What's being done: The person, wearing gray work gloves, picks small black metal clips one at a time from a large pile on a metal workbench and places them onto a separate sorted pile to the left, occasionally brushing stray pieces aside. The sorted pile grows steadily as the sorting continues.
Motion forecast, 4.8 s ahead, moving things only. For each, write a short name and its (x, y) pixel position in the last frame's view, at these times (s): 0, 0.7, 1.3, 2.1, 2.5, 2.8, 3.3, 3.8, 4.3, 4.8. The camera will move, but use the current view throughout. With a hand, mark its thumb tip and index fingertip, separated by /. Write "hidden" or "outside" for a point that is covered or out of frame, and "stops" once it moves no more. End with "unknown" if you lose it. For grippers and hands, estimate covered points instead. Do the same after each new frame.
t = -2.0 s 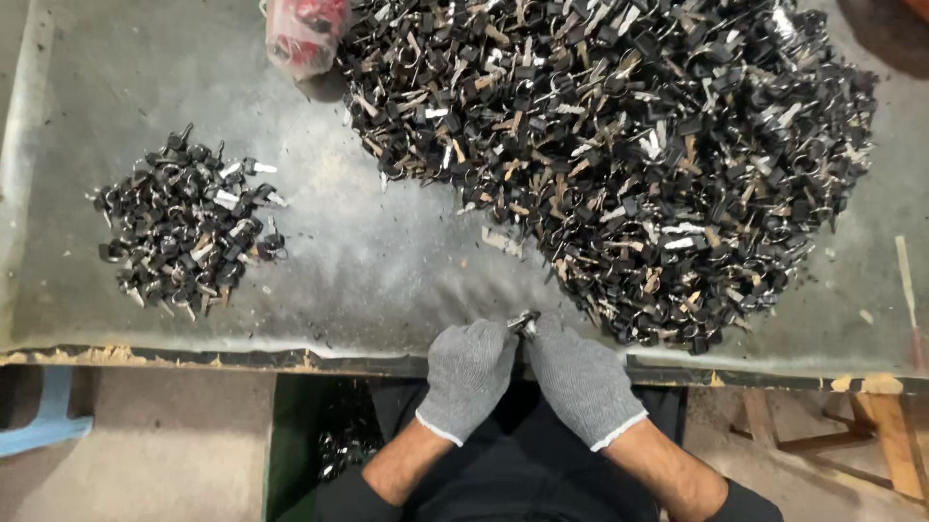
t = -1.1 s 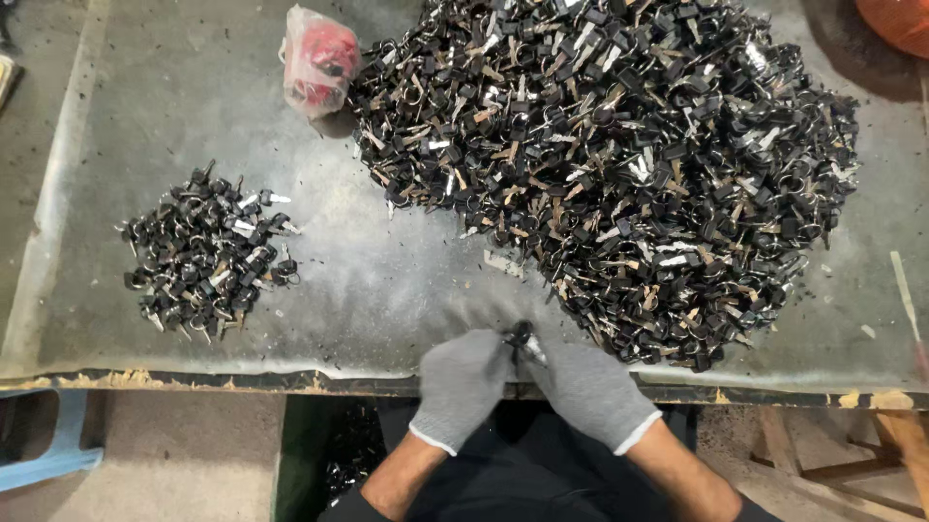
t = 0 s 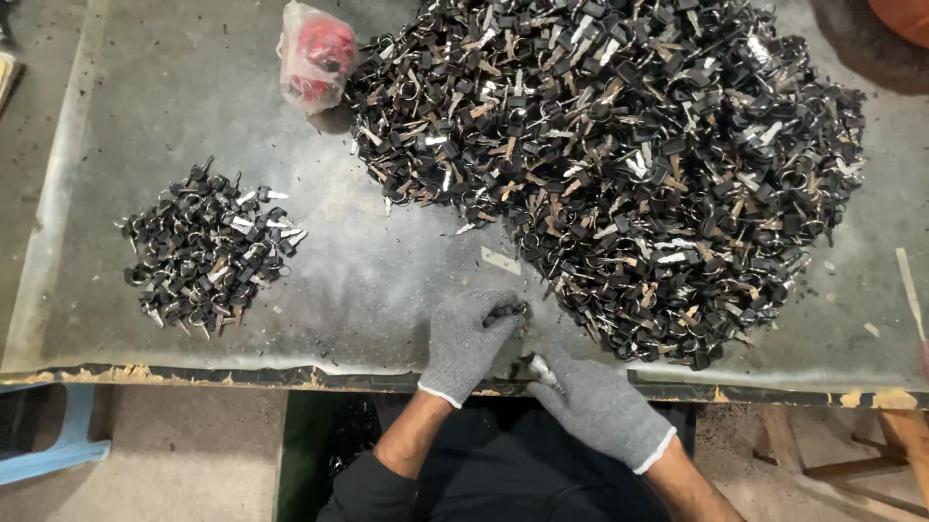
small silver metal tool: (541, 370) (539, 343) (530, 321) (529, 323) (531, 345) (531, 331) (539, 338) (524, 338) (533, 354) (528, 337)
black-headed keys on a ring: (508, 312) (527, 314) (525, 314) (527, 316) (517, 318) (517, 312) (521, 311) (524, 309) (533, 323) (518, 321)
left hand: (517, 320)/(514, 294) (505, 345)/(510, 325) (506, 341)/(511, 325) (511, 335)/(513, 325) (505, 341)/(510, 316) (506, 344)/(513, 329) (504, 349)/(512, 330) (504, 349)/(518, 320) (511, 350)/(502, 347) (517, 355)/(506, 356)
right hand: (535, 384)/(543, 347) (535, 356)/(545, 311) (555, 342)/(556, 320) (555, 343)/(561, 335) (538, 363)/(549, 318) (539, 345)/(543, 300) (533, 355)/(539, 288) (537, 355)/(547, 341) (540, 363)/(552, 343) (533, 349)/(548, 329)

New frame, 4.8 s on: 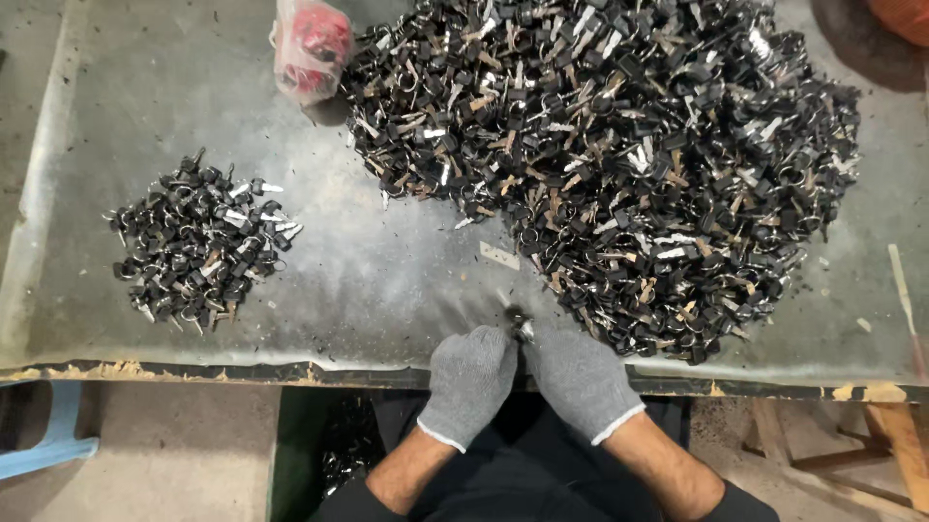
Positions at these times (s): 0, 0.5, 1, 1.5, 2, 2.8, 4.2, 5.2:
left hand: (515, 351)/(504, 351) (508, 332)/(511, 304) (500, 334)/(503, 324) (498, 335)/(502, 316) (497, 337)/(496, 319) (487, 324)/(481, 326) (502, 334)/(503, 324) (503, 329)/(504, 316)
right hand: (531, 344)/(545, 324) (525, 362)/(538, 340) (528, 339)/(537, 294) (528, 340)/(535, 302) (527, 342)/(535, 295) (523, 344)/(536, 310) (539, 341)/(539, 304) (551, 341)/(552, 323)

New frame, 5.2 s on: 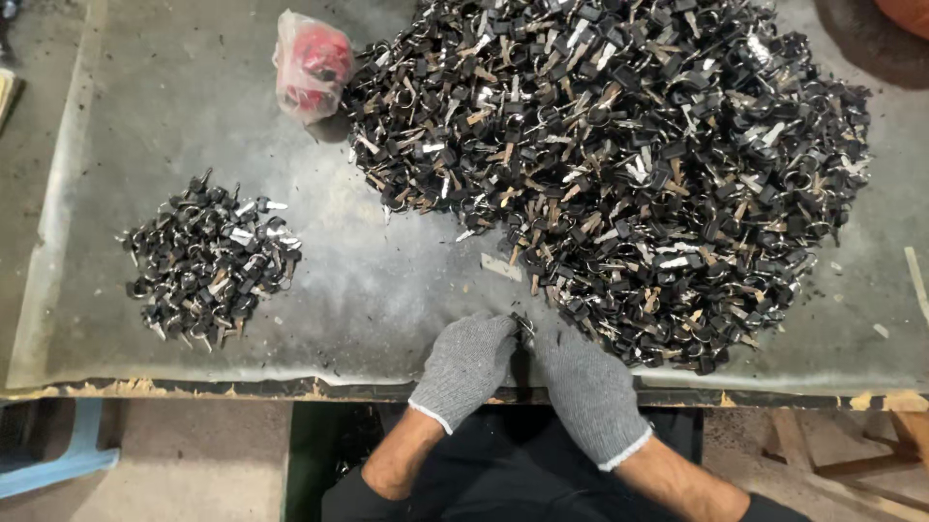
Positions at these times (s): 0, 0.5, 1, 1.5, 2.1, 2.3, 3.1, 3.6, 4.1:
left hand: (508, 341)/(509, 327) (508, 346)/(509, 335) (511, 347)/(511, 334) (504, 351)/(510, 324) (512, 367)/(507, 363) (514, 363)/(508, 359) (523, 339)/(534, 315) (512, 344)/(507, 331) (512, 347)/(514, 334)
right hand: (557, 352)/(557, 334) (539, 355)/(540, 310) (541, 352)/(544, 304) (530, 350)/(538, 326) (540, 370)/(551, 363) (537, 361)/(550, 335) (542, 385)/(552, 368) (532, 360)/(543, 315) (540, 359)/(548, 321)

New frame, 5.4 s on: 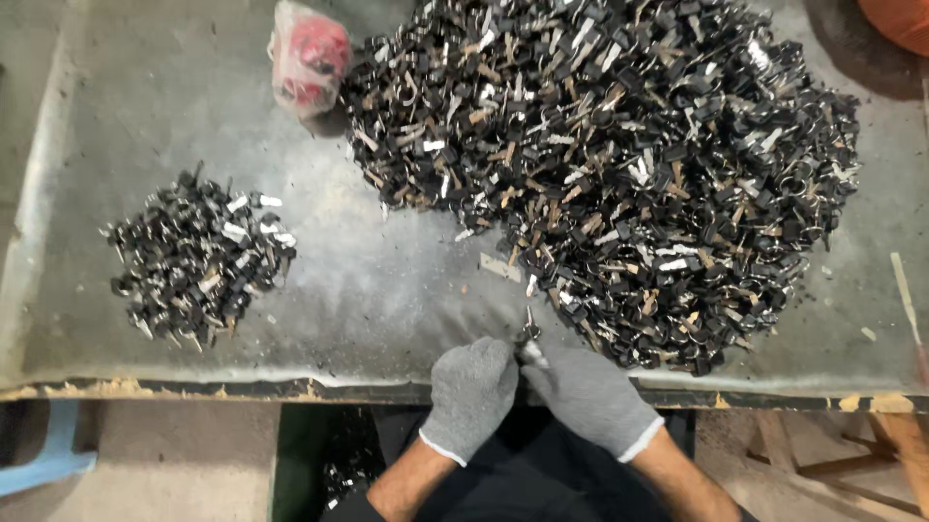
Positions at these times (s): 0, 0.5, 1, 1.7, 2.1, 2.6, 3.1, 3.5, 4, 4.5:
small silver metal tool: (533, 352) (536, 358) (565, 334) (530, 336) (541, 348) (527, 336) (533, 352) (527, 338) stops
black-headed keys on a ring: (530, 331) (346, 261) hidden hidden hidden hidden hidden hidden hidden hidden
left hand: (511, 362)/(504, 364) (509, 314)/(503, 299) (514, 353)/(519, 323) (502, 347)/(503, 337) (505, 350)/(505, 323) (504, 352)/(511, 332) (502, 351)/(508, 337) (508, 349)/(512, 335) (506, 351)/(510, 317) (507, 358)/(503, 344)
right hand: (532, 365)/(543, 334) (540, 383)/(551, 330) (554, 364)/(566, 350) (550, 351)/(551, 333) (540, 357)/(541, 300) (544, 356)/(549, 336) (541, 368)/(549, 341) (541, 357)/(544, 344) (549, 355)/(544, 319) (544, 350)/(557, 326)

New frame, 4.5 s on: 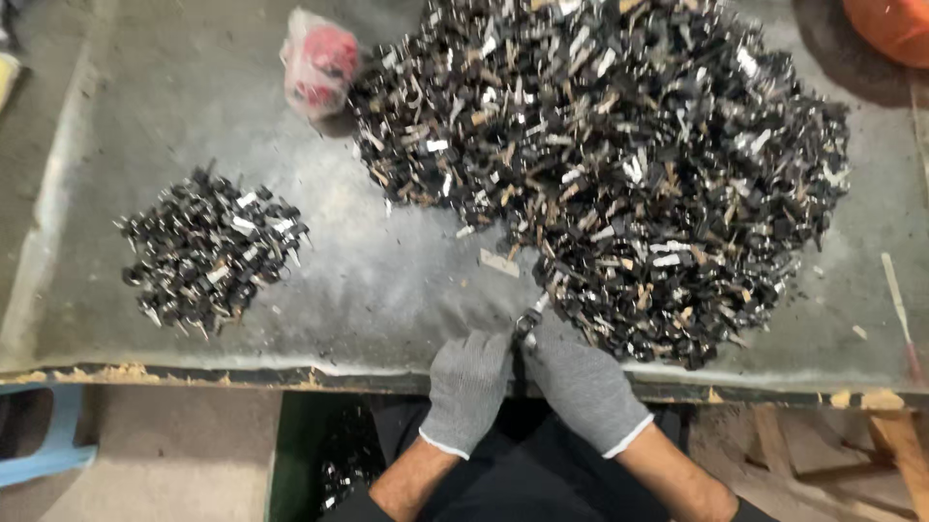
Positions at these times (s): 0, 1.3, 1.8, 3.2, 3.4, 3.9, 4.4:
small silver metal tool: (530, 339) (553, 342) (529, 343) (540, 320) (538, 346) (536, 341) (536, 334)
black-headed keys on a ring: (530, 318) (523, 314) (515, 317) (517, 317) (524, 328) (519, 324) (231, 330)
left hand: (505, 353)/(501, 339) (510, 334)/(514, 310) (507, 347)/(505, 336) (505, 349)/(506, 323) (505, 347)/(502, 342) (513, 353)/(505, 353) (517, 252)/(503, 227)
right hand: (541, 346)/(555, 323) (543, 363)/(556, 346) (527, 359)/(533, 317) (527, 342)/(540, 329) (539, 363)/(550, 340) (536, 356)/(543, 325) (536, 355)/(545, 326)

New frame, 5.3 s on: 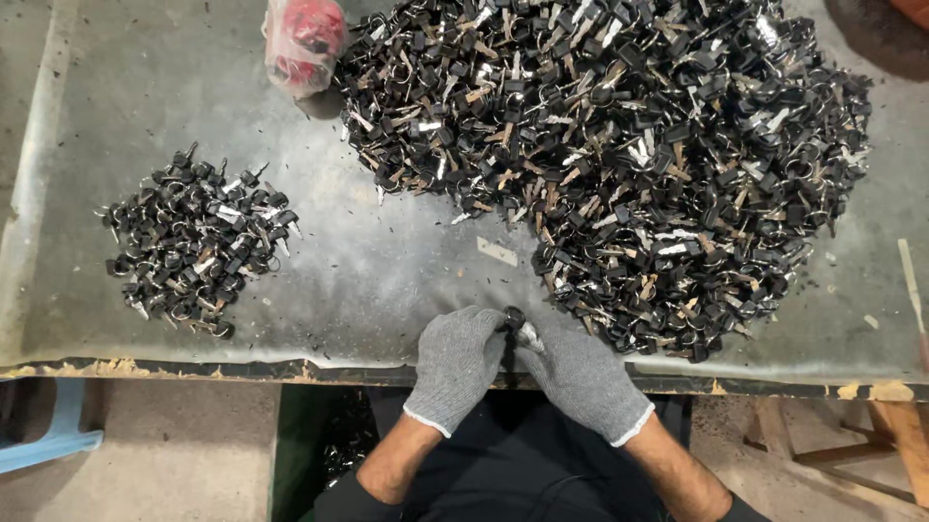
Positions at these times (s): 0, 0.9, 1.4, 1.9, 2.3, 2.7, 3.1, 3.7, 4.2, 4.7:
small silver metal tool: (530, 336) (519, 341) (537, 345) (524, 362) (525, 355) (541, 346) (530, 332) (523, 323) (529, 325) (530, 335)
black-headed keys on a ring: (512, 319) (514, 317) (522, 329) (513, 319) (518, 313) (525, 329) (524, 315) (531, 307) (519, 302) (526, 309)
left hand: (498, 336)/(501, 322) (499, 339)/(506, 314) (505, 345)/(497, 342) (503, 343)/(495, 336) (513, 322)/(515, 297) (512, 338)/(521, 298) (502, 335)/(504, 318) (504, 335)/(510, 318) (506, 332)/(507, 318) (502, 344)/(508, 326)
right hand: (525, 351)/(534, 314) (536, 350)/(541, 342) (536, 357)/(549, 346) (527, 378)/(533, 332) (531, 376)/(542, 354) (540, 362)/(556, 332) (522, 348)/(537, 331) (545, 340)/(544, 332) (555, 342)/(552, 327) (536, 348)/(544, 323)

